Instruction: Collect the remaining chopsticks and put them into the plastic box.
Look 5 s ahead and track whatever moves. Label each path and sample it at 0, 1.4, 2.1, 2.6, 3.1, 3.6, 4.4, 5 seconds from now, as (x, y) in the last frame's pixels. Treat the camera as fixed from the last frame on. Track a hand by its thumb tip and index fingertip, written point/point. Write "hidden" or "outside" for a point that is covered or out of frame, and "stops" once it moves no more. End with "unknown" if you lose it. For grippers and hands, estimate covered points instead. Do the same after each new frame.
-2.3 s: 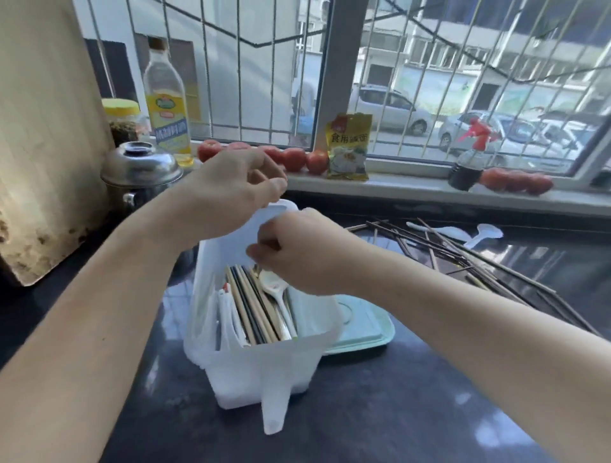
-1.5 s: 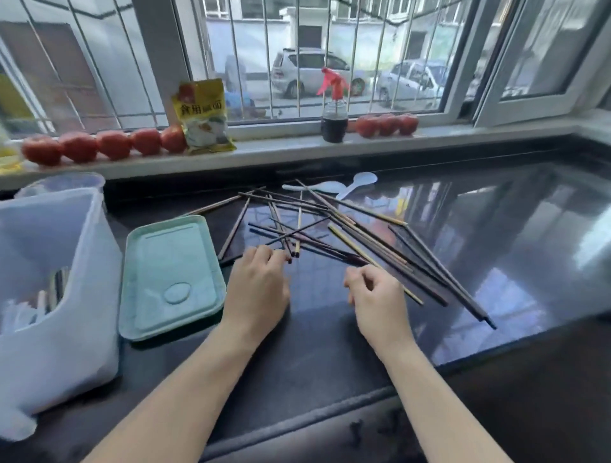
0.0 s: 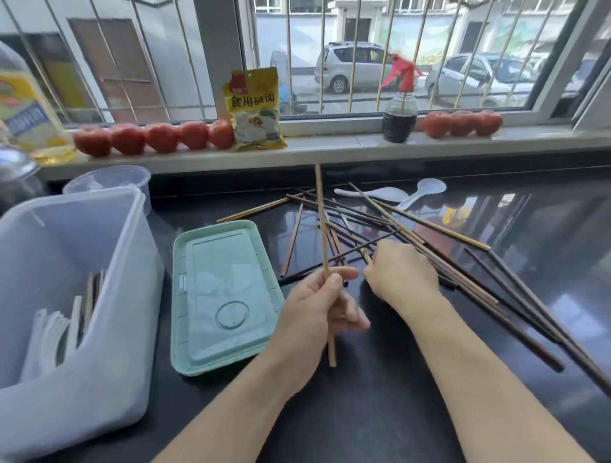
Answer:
bundle of wooden chopsticks: (326, 265) (199, 227) (306, 277) (258, 262) (290, 272) (303, 281) (311, 285) (308, 289)
small bunch of dark chopsticks: (468, 289) (468, 289) (468, 289) (468, 289) (468, 289) (468, 289) (456, 284) (446, 270)
left hand: (333, 275)/(353, 276) (215, 236)/(233, 233) (309, 272)/(327, 272) (268, 257)/(279, 252) (297, 275)/(310, 274) (320, 274)/(326, 275) (328, 276)/(329, 279) (330, 278)/(331, 281)
right hand: (371, 258)/(379, 258) (310, 250)/(324, 269) (319, 328)/(345, 354) (352, 266)/(358, 253) (368, 298)/(369, 278) (369, 292)/(370, 314) (461, 315)/(479, 298) (464, 299)/(462, 283)

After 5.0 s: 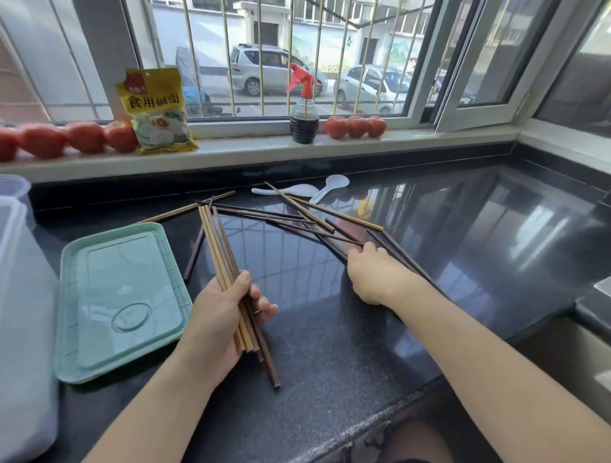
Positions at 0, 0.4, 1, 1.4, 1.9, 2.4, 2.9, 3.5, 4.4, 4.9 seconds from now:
bundle of wooden chopsticks: (230, 282) (226, 281) (226, 278) (206, 261) (230, 230) (240, 268) (246, 272) (234, 277) (252, 244) (237, 246)
small bunch of dark chopsticks: (351, 250) (338, 237) (363, 235) (348, 197) (288, 217) hidden hidden hidden hidden hidden
long dark brown chopstick: hidden hidden hidden (430, 278) (430, 278) (430, 278) (430, 278) (430, 278) (421, 262) (381, 194)
left hand: (250, 269)/(251, 271) (247, 269)/(243, 269) (246, 266)/(247, 265) (225, 255)/(234, 249) (252, 259)/(259, 255) (259, 265)/(265, 272) (266, 269)/(264, 276) (248, 264)/(254, 260) (270, 270)/(263, 271) (262, 262)/(257, 274)
right hand: (365, 271)/(363, 258) (344, 254)/(345, 260) (353, 226)/(344, 221) (323, 220)/(317, 220) (291, 257)/(284, 262) (295, 296)/(286, 286) (465, 298)/(464, 301) (283, 313)/(279, 308) (420, 261)/(424, 249) (374, 195)/(371, 204)

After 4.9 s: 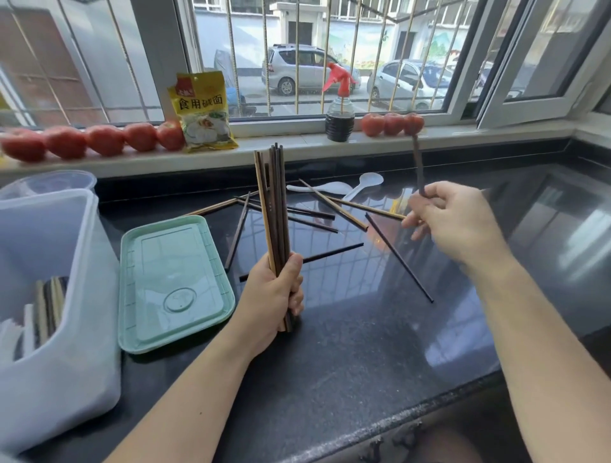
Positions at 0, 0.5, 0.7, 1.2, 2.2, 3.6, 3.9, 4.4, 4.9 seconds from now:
bundle of wooden chopsticks: (277, 239) (278, 220) (286, 230) (265, 227) (257, 252) (258, 266) (262, 262) (193, 252) (189, 261)
long dark brown chopstick: (421, 191) (309, 223) hidden hidden hidden hidden hidden hidden hidden
black chopstick: (399, 258) (399, 258) (399, 258) (399, 258) (433, 241) hidden hidden hidden hidden
small bunch of light and brown chopsticks: (367, 208) (367, 208) (367, 208) (367, 208) (367, 208) (362, 206) (362, 217) (322, 184) (259, 184)
left hand: (300, 254)/(294, 266) (300, 253)/(304, 252) (308, 254)/(307, 249) (288, 235)/(287, 244) (283, 260)/(282, 258) (279, 256)/(276, 246) (282, 253)/(278, 244) (209, 229)/(208, 236) (202, 236)/(198, 243)
right hand: (413, 192)/(409, 202) (300, 259)/(294, 277) (294, 266)/(276, 268) (328, 265)/(308, 269) (447, 251)/(445, 241) (394, 221)/(385, 216) (392, 236)/(390, 229) (337, 195)/(329, 197) (284, 192)/(288, 198)

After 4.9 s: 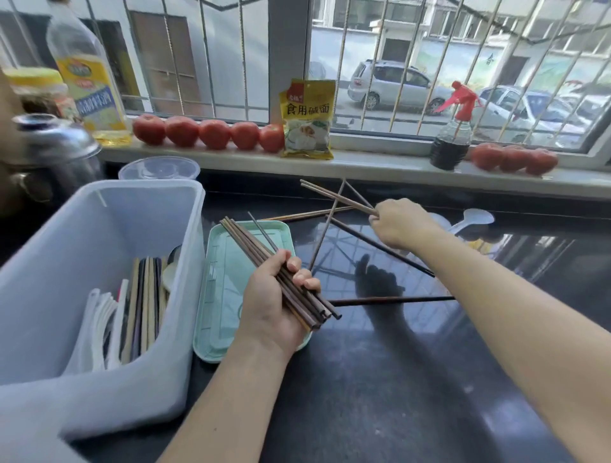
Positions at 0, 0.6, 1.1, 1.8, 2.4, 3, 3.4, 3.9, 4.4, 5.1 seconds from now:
bundle of wooden chopsticks: (275, 274) (279, 276) (285, 277) (326, 274) (311, 239) (368, 270) (349, 272) (377, 305) (345, 282) (374, 244)
small bunch of light and brown chopsticks: (358, 204) (286, 200) (361, 210) (371, 236) (424, 224) (498, 279) (480, 356) (423, 242) hidden hidden
dark reddish chopstick: (382, 301) (382, 301) (382, 301) (382, 301) (382, 301) (382, 301) (468, 436) hidden hidden hidden
dark brown chopstick: (382, 247) (382, 247) (382, 247) (382, 247) (382, 247) (382, 247) (382, 247) (382, 247) (382, 247) (443, 275)
left hand: (291, 250)/(289, 258) (294, 250)/(292, 258) (303, 260)/(300, 264) (348, 265)/(343, 263) (340, 247)/(341, 249) (388, 293)/(382, 297) (375, 295)/(372, 302) (405, 314)/(408, 313) (367, 287)/(383, 297) (381, 297)/(375, 301)
right hand: (379, 216)/(380, 223) (284, 207)/(301, 212) (367, 226)/(372, 231) (380, 253)/(380, 252) (390, 248)/(387, 248) (482, 309)/(478, 325) (474, 392)/(491, 400) (396, 276)/(397, 288) (376, 301)/(366, 297) (463, 277)/(473, 287)

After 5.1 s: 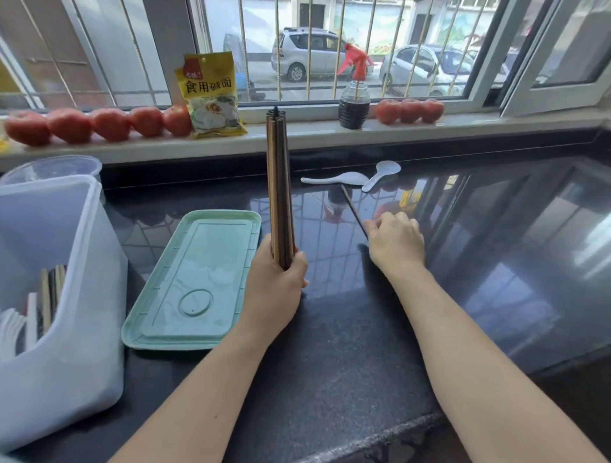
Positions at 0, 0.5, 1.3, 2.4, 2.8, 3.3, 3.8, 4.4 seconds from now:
bundle of wooden chopsticks: (282, 205) (270, 210) (292, 207) outside outside outside outside outside
dark brown chopstick: (362, 224) (360, 223) (323, 196) hidden hidden hidden hidden hidden
left hand: (296, 250)/(292, 255) (292, 248)/(289, 253) (314, 254)/(306, 240) outside outside outside outside outside
right hand: (371, 220)/(382, 227) (374, 229)/(356, 222) (352, 187)/(317, 197) (25, 262)/(22, 285) outside outside/(6, 223) outside (39, 256)/(54, 273)

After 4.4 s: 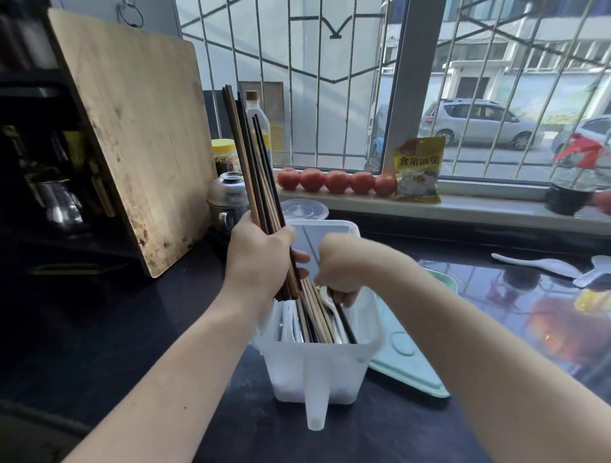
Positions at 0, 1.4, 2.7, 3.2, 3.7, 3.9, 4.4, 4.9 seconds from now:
bundle of wooden chopsticks: (264, 199) (278, 199) (257, 198) (240, 199) (244, 201) (249, 201) (245, 200) (271, 204)
left hand: (288, 225)/(284, 220) (296, 231)/(293, 225) (284, 226)/(280, 214) (270, 226)/(264, 219) (271, 227)/(268, 220) (276, 228)/(272, 220) (276, 228)/(273, 223) (291, 222)/(287, 218)
right hand: (328, 273)/(334, 287) (311, 278)/(320, 280) (328, 254)/(334, 266) (305, 312)/(324, 309) (313, 306)/(323, 316) (317, 240)/(329, 250) (331, 202)/(337, 218) (315, 202)/(318, 214)

